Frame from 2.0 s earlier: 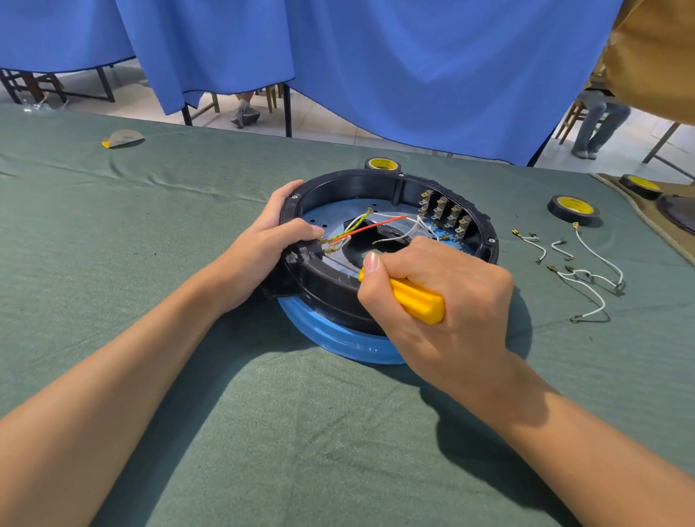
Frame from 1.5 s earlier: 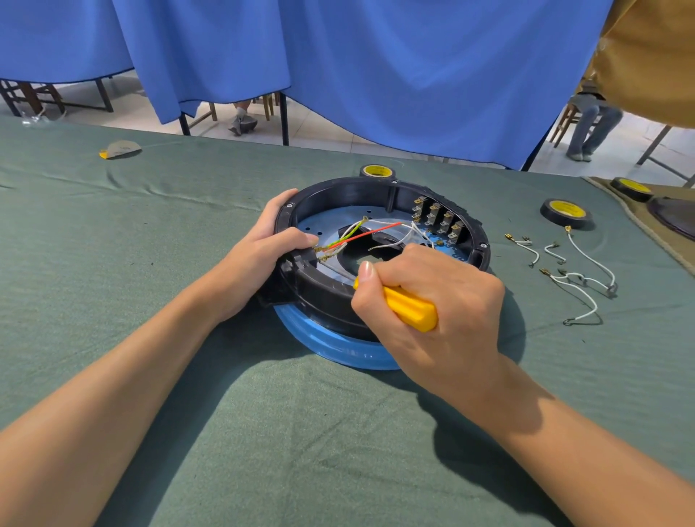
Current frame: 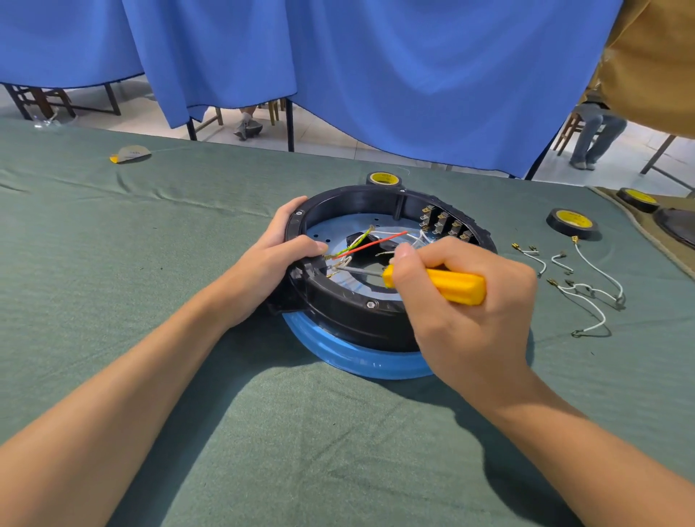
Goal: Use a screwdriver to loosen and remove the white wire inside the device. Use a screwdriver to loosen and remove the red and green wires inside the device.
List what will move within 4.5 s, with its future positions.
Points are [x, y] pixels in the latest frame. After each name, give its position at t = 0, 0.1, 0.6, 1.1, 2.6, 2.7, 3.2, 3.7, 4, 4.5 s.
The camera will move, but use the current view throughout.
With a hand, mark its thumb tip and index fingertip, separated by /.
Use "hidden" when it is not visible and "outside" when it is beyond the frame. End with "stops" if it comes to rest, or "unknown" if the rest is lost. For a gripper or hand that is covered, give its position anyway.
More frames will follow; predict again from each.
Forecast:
yellow-handled screwdriver: [434, 283] [442, 273] [527, 167] [414, 160] [562, 119] [594, 138] [589, 284] [648, 289] [688, 287] [658, 296]
white wire with metal terminals: [401, 235] [401, 235] [401, 235] [401, 235] [515, 107] [553, 135] [554, 275] [595, 261] [634, 286] [616, 316]
left hand: [320, 247]/[316, 198] [320, 247]/[315, 198] [325, 245]/[316, 201] [325, 244]/[318, 200] [325, 239]/[321, 181] [341, 235]/[345, 185] [354, 248]/[370, 243] [352, 246]/[370, 251] [349, 245]/[369, 251] [328, 230]/[352, 226]
right hand: [404, 244]/[399, 283] [416, 231]/[404, 272] [496, 143]/[501, 173] [391, 182]/[412, 188] [508, 160]/[527, 145] [535, 180]/[553, 163] [559, 309]/[576, 306] [603, 305]/[614, 302] [646, 305]/[639, 273] [602, 296]/[605, 270]

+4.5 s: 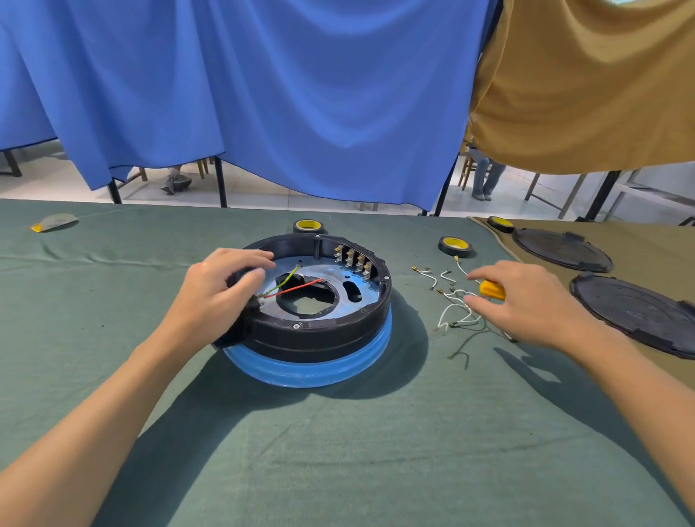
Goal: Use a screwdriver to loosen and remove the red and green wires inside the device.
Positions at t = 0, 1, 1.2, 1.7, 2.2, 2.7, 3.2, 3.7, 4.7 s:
yellow-handled screwdriver: [492, 290] [392, 264] [385, 276] [391, 247] [380, 260] [427, 213] [412, 274] [412, 307] [408, 319]
round black and blue appliance base: [308, 309] [306, 296] [305, 296] [306, 306] [306, 308] [298, 312] [297, 306] [294, 309] [299, 305]
white wire with metal terminals: [465, 306] [482, 318] stops
left hand: [258, 271]/[277, 266] [251, 276]/[260, 255] [249, 268]/[265, 275] [269, 283]/[256, 311] [297, 292]/[271, 330] [294, 315]/[272, 309] [334, 303]/[284, 336] [345, 304]/[298, 341] [346, 316]/[295, 347]
right hand: [460, 295]/[463, 277] [369, 251]/[379, 252] [352, 278]/[388, 295] [364, 264]/[360, 260] [375, 276]/[371, 280] [403, 217]/[383, 223] [435, 223]/[397, 277] [402, 273]/[393, 308] [395, 283]/[391, 316]

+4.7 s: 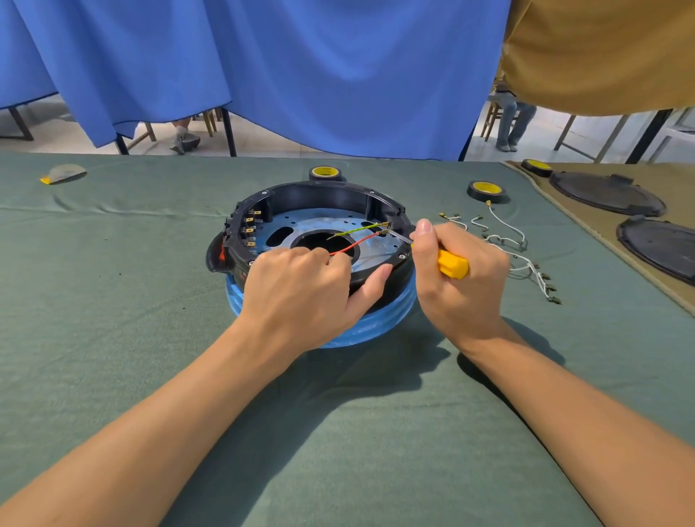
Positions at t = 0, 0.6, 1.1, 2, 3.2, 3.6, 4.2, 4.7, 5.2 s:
yellow-handled screwdriver: [444, 261] [444, 255] [431, 233] [441, 252] [433, 261] [445, 236] [428, 265] [431, 235] [428, 260]
left hand: [376, 257]/[320, 291] [399, 256]/[333, 272] [401, 279]/[354, 271] [397, 278]/[352, 271] [396, 279]/[349, 273] [398, 281]/[353, 273] [396, 279]/[350, 274] stops
right hand: [431, 219]/[424, 258] [433, 213]/[429, 257] [452, 202]/[425, 229] [431, 214]/[422, 249] [424, 221]/[428, 266] [434, 203]/[418, 241] [416, 226]/[421, 268] [454, 204]/[427, 234] [420, 218]/[424, 262]

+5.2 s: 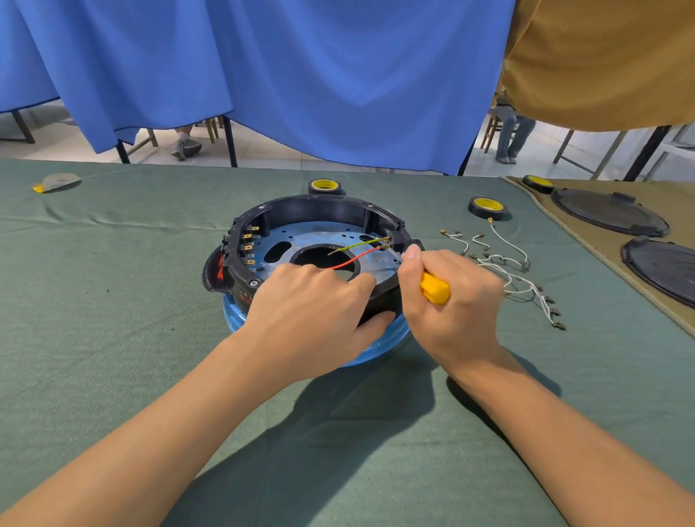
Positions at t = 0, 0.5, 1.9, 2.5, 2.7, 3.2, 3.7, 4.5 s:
yellow-handled screwdriver: [429, 285] [427, 257] [462, 243] [580, 189] [576, 188] [562, 191] [542, 198] [465, 230]
red wire: [356, 258] [356, 258] [364, 254] [537, 288] [485, 295] [479, 292] [490, 306] [506, 320]
left hand: [394, 309]/[346, 301] [396, 308]/[346, 299] [337, 242]/[302, 253] [488, 301]/[471, 309] [485, 342]/[459, 334] [496, 357]/[469, 338] [517, 339]/[488, 312] [398, 319]/[424, 254]
right hand: [420, 242]/[424, 286] [447, 229]/[425, 262] [485, 209]/[445, 241] [598, 156]/[565, 180] [597, 160]/[558, 187] [583, 162]/[546, 196] [567, 162]/[530, 201] [469, 204]/[457, 233]

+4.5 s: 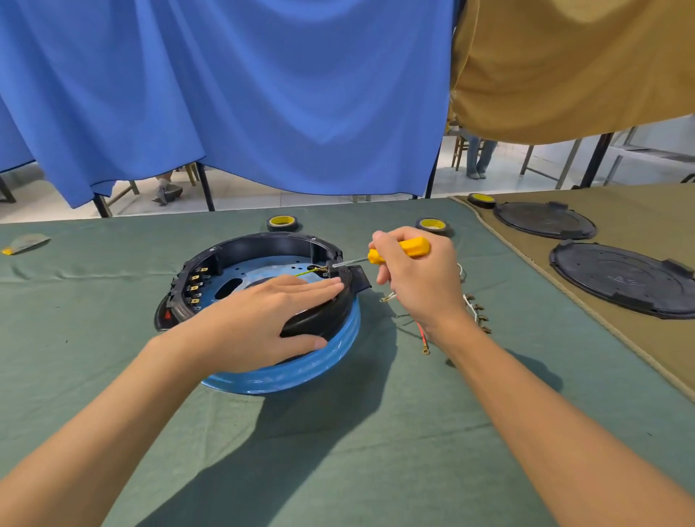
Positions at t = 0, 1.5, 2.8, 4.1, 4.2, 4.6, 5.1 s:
yellow-handled screwdriver: [379, 255] [369, 267] [379, 285] [372, 265] [374, 264] [380, 280] [370, 265]
left hand: [328, 339]/[348, 279] [345, 334]/[331, 301] [344, 333]/[325, 303] [344, 334]/[325, 304] [343, 335]/[322, 307] [343, 333]/[328, 300] [345, 333]/[329, 300]
right hand: [379, 232]/[373, 258] [374, 246]/[358, 271] [360, 262]/[355, 283] [378, 250]/[365, 277] [379, 254]/[364, 274] [364, 253]/[360, 287] [377, 249]/[364, 277]

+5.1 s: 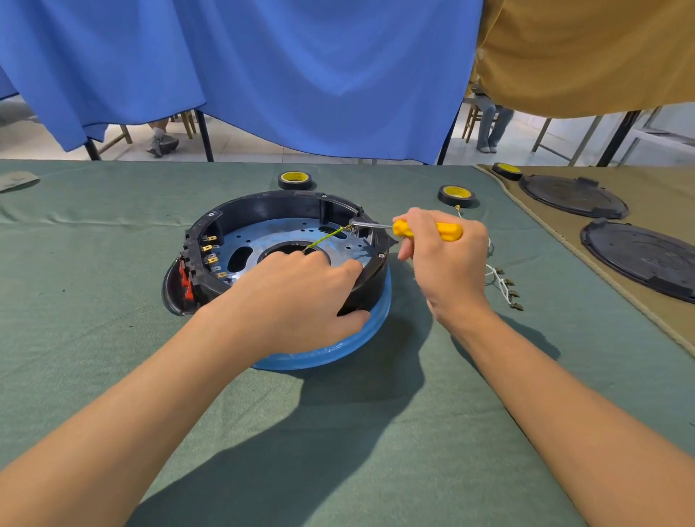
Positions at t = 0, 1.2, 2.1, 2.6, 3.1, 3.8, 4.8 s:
yellow-handled screwdriver: [404, 228] [401, 235] [391, 250] [389, 250] [390, 252] [463, 179] [482, 253]
green-yellow wire: [327, 237] [327, 237] [327, 237] [327, 237] [316, 232] [301, 224] [480, 279]
left hand: [373, 301]/[354, 264] [372, 302]/[351, 268] [368, 250]/[328, 279] [343, 243]/[328, 266] [314, 277]/[312, 281] [270, 202]/[270, 209] [415, 273]/[384, 224]
right hand: [414, 211]/[396, 241] [405, 226]/[388, 243] [405, 226]/[386, 255] [403, 228]/[384, 254] [404, 226]/[383, 254] [475, 152]/[445, 177] [475, 293]/[481, 282]

